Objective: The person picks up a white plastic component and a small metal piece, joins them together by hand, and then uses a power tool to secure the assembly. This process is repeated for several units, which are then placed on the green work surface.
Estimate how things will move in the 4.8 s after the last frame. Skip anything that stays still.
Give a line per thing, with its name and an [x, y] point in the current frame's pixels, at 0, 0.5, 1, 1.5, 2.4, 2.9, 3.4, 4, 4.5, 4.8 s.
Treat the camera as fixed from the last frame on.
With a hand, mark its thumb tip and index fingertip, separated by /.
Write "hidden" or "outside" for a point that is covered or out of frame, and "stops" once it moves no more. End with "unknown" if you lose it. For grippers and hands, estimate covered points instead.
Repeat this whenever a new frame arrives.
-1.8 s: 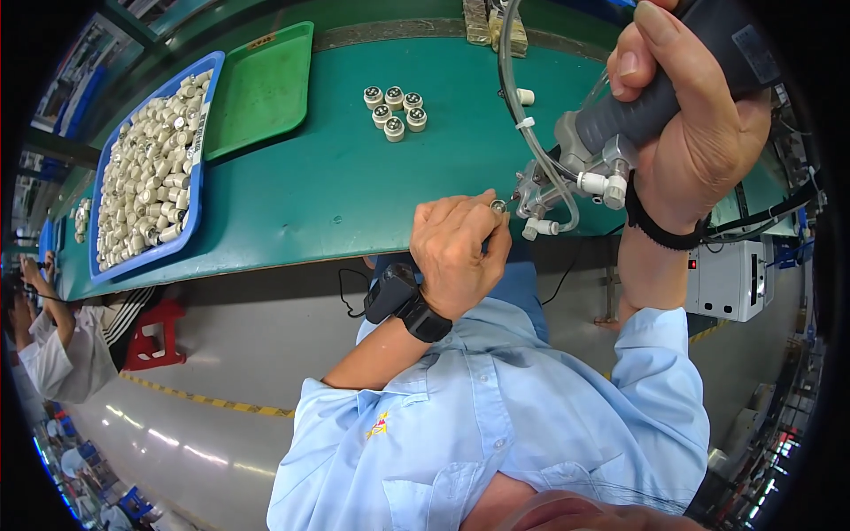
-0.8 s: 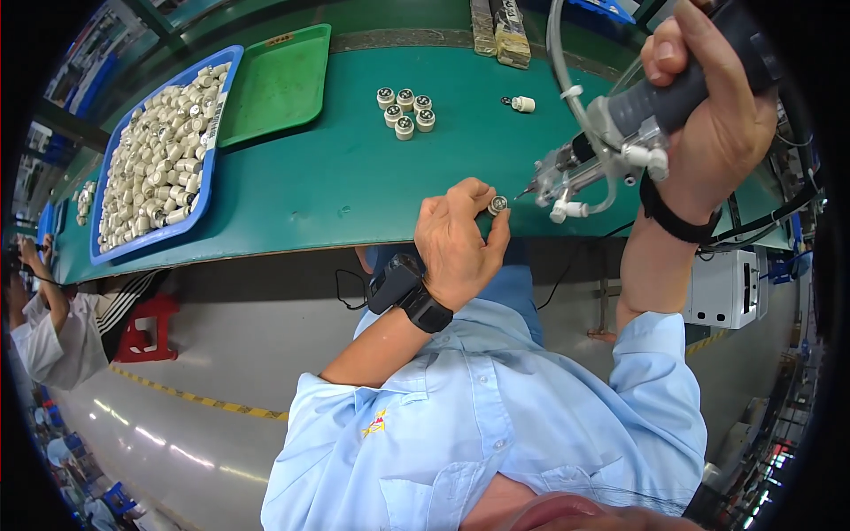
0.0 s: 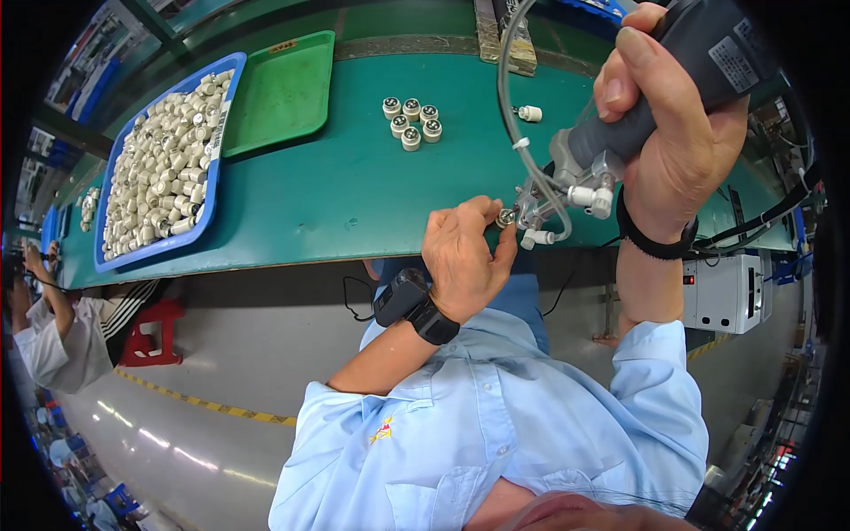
gray power screwdriver: [624, 122] [608, 94] [751, 128] [756, 128] [745, 111] stops
white cylindrical plastic component: [506, 218] [500, 212] hidden hidden [442, 135] stops
white cylindrical plastic component: [531, 114] [531, 114] [531, 114] [523, 152] [505, 220] [498, 228] [497, 239] [505, 253] [507, 263] [503, 268]
small metal piece: [515, 110] [515, 110] [515, 110] hidden hidden [519, 228] [516, 235] [517, 243] [517, 252] [515, 254]
left hand: [501, 231]/[492, 204] [493, 229]/[490, 199] [445, 145]/[455, 123] [511, 130]/[532, 112] [524, 234]/[525, 195] [515, 239]/[508, 208] [515, 250]/[507, 212] [524, 266]/[513, 238] [524, 275]/[516, 246] [519, 282]/[509, 256]
right hand: [625, 18]/outside [569, 29]/[585, 15] unknown

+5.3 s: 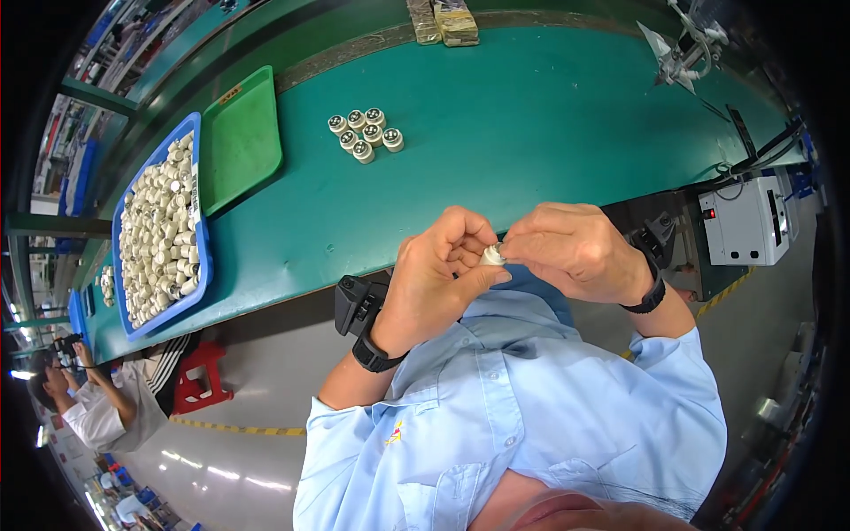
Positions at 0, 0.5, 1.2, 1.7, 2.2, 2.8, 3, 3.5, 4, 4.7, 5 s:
gray power screwdriver: [704, 27] [704, 27] [704, 27] [707, 6] outside [573, 51] [569, 50] [548, 46] [611, 24] [542, 54] [526, 58]
white cylindrical plastic component: [491, 258] [490, 258] [478, 220] [469, 195] stops
small metal piece: [500, 244] [497, 249] [480, 213] [469, 190] [477, 192] stops
left hand: [502, 272]/[490, 243] [500, 272]/[488, 239] [505, 234]/[503, 226] [475, 203]/[469, 206] [481, 200]/[475, 207] [481, 205]/[473, 209] [478, 207]/[477, 192] [482, 211]/[474, 208] [483, 199]/[456, 182] [478, 206]/[454, 183] [480, 211]/[455, 184]
right hand: [522, 256]/[510, 251] [524, 259]/[511, 254] [519, 227]/[523, 207] unknown

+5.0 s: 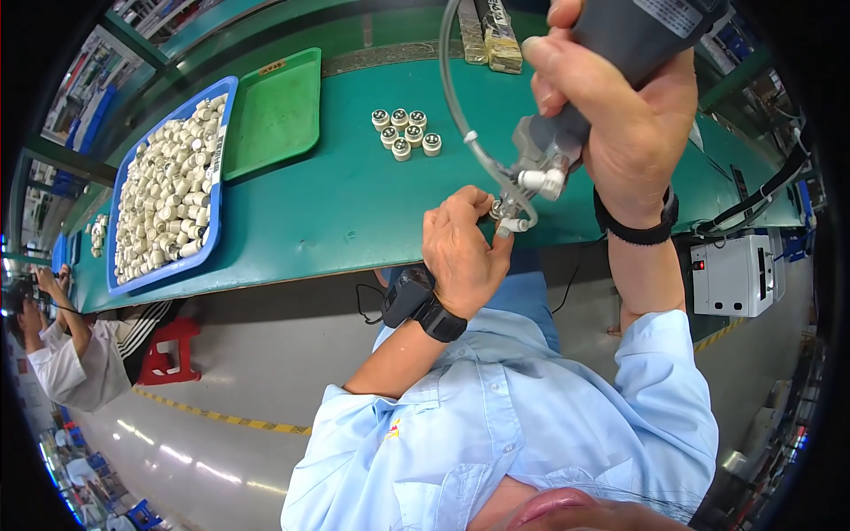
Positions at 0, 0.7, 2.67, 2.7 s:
gray power screwdriver: [591, 96] [724, 90] hidden hidden
left hand: [496, 226]/[482, 195] [488, 219]/[484, 189] [380, 211]/[351, 165] [379, 210]/[349, 165]

